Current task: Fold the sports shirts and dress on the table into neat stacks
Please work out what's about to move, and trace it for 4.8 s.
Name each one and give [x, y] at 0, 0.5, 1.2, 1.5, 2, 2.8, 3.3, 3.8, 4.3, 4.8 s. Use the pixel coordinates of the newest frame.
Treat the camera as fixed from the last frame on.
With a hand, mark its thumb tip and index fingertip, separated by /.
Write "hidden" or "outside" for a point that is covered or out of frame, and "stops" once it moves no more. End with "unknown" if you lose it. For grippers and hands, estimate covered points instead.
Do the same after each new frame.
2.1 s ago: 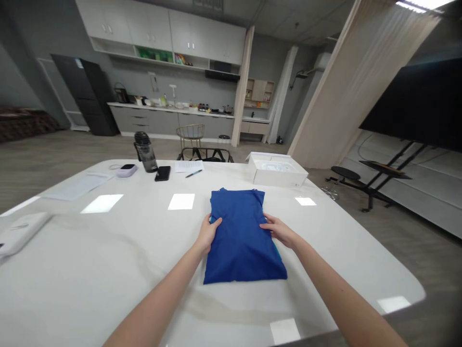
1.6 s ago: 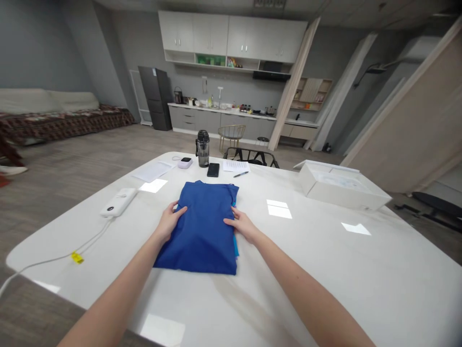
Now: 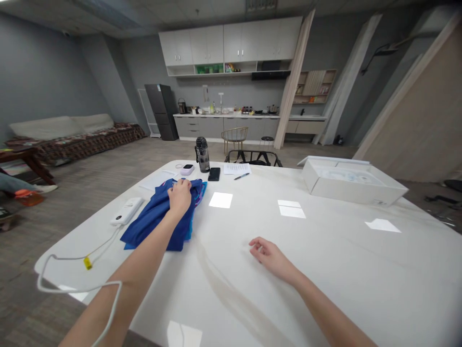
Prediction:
royal blue polo shirt with striped trim: [163, 212] [233, 233] [245, 261] [250, 260] [284, 264] [275, 258] [281, 262] [281, 262] [280, 263] [278, 257]
left hand: [189, 186]/[192, 187] [302, 265]/[303, 269] [232, 210]/[223, 200] [259, 225]/[258, 212] [293, 214]/[293, 206] [298, 209]/[294, 207] [289, 193]/[292, 195] unknown
right hand: [252, 248]/[251, 247] [284, 216]/[281, 216] [260, 280]/[254, 268] [276, 323]/[272, 304] [288, 263]/[299, 261] [296, 279]/[304, 284] [322, 239]/[325, 250] [308, 237]/[308, 243] [299, 234]/[296, 235] [287, 209]/[294, 201]

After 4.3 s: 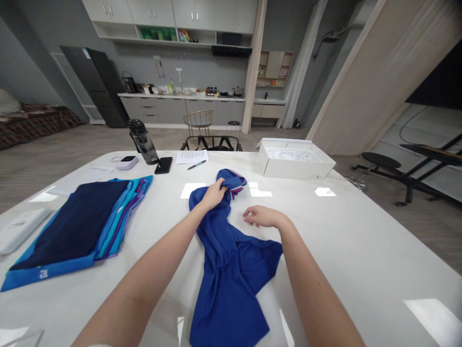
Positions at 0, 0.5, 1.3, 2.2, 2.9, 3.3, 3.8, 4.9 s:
royal blue polo shirt with striped trim: [227, 251] [226, 245] hidden [218, 230] [218, 229] [218, 228] [218, 229] [224, 228]
left hand: [226, 186]/[228, 184] [186, 181]/[188, 182] unknown
right hand: [244, 219]/[244, 219] [235, 195]/[244, 185] [278, 184]/[278, 181] [246, 173]/[243, 172] [234, 169]/[233, 168] [229, 164]/[229, 163] [225, 176]/[226, 171] [248, 186]/[251, 181]

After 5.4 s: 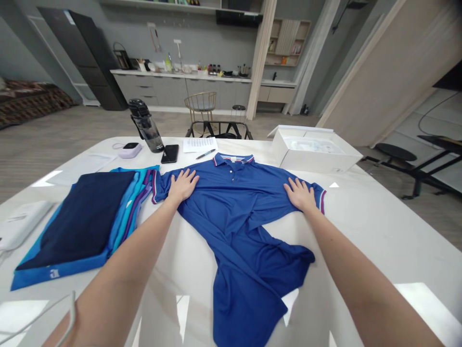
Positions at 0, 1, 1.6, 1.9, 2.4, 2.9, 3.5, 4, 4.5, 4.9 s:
royal blue polo shirt with striped trim: [238, 224] [238, 227] [239, 237] [240, 243] [238, 256] [240, 265] [245, 281] [247, 280] [245, 265] [238, 256]
left hand: [197, 177]/[196, 171] [239, 230]/[245, 218] [223, 273]/[215, 275] [213, 309]/[211, 302] outside/[233, 340] outside outside outside [186, 339]/[191, 304] [202, 288]/[198, 257]
right hand: [286, 184]/[290, 178] [241, 247]/[236, 229] [282, 264]/[278, 245] [272, 294]/[268, 264] outside/[269, 325] outside outside outside [313, 325]/[307, 298] [295, 278]/[295, 258]

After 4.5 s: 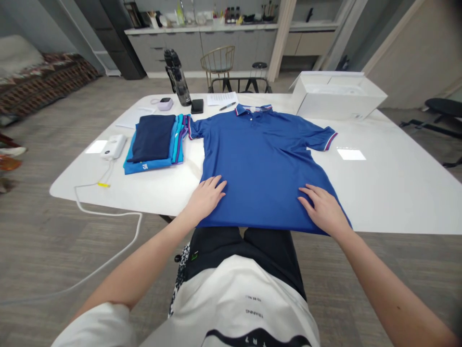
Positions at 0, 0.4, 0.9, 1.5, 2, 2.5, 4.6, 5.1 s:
royal blue polo shirt with striped trim: [260, 164] [255, 163] [254, 162] [252, 172] [252, 171] [252, 171] [254, 171] [255, 166]
left hand: [224, 193]/[225, 183] [231, 177]/[228, 164] [231, 165]/[225, 151] [233, 122]/[227, 121] [235, 119]/[231, 115] [250, 114]/[245, 110] [281, 111]/[283, 109] [275, 106]/[278, 106]
right hand: [302, 198]/[302, 190] [294, 177]/[298, 170] [289, 165]/[298, 156] [279, 119]/[283, 121] [276, 117]/[282, 115] [264, 113]/[268, 111] [325, 133]/[331, 137] [333, 101]/[333, 111]

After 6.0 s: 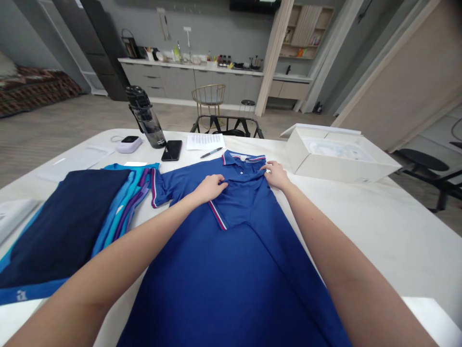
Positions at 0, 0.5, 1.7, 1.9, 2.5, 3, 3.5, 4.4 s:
royal blue polo shirt with striped trim: [232, 246] [229, 242] [228, 240] [231, 242] [227, 245] [229, 248] [228, 249] [226, 264]
left hand: [228, 185]/[226, 187] [224, 179]/[216, 184] [231, 189]/[230, 177] [230, 188]/[230, 178] [216, 211]/[219, 209] [220, 213]/[225, 202] [224, 216]/[226, 201] [269, 286]/[274, 277]
right hand: [265, 172]/[260, 170] [254, 159]/[261, 165] [250, 174]/[252, 167] [245, 184]/[247, 175] [244, 189]/[249, 178] [248, 192]/[251, 182] [259, 274]/[261, 244] outside/[324, 346]

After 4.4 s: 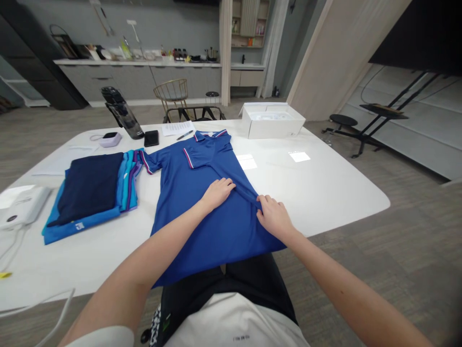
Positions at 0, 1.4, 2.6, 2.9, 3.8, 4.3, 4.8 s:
royal blue polo shirt with striped trim: [209, 198] [208, 197] [210, 193] [210, 193] [208, 195] [208, 188] [210, 187]
left hand: [231, 189]/[235, 187] [224, 204]/[228, 203] [222, 208]/[224, 195] [212, 185]/[212, 175] [190, 148]/[186, 146] [185, 142]/[186, 139] [180, 146]/[179, 144]
right hand: [262, 208]/[258, 202] [245, 262]/[237, 261] [230, 212]/[232, 211] [230, 183]/[232, 182] [225, 137]/[226, 133] [221, 136]/[222, 136] [221, 133]/[221, 133]

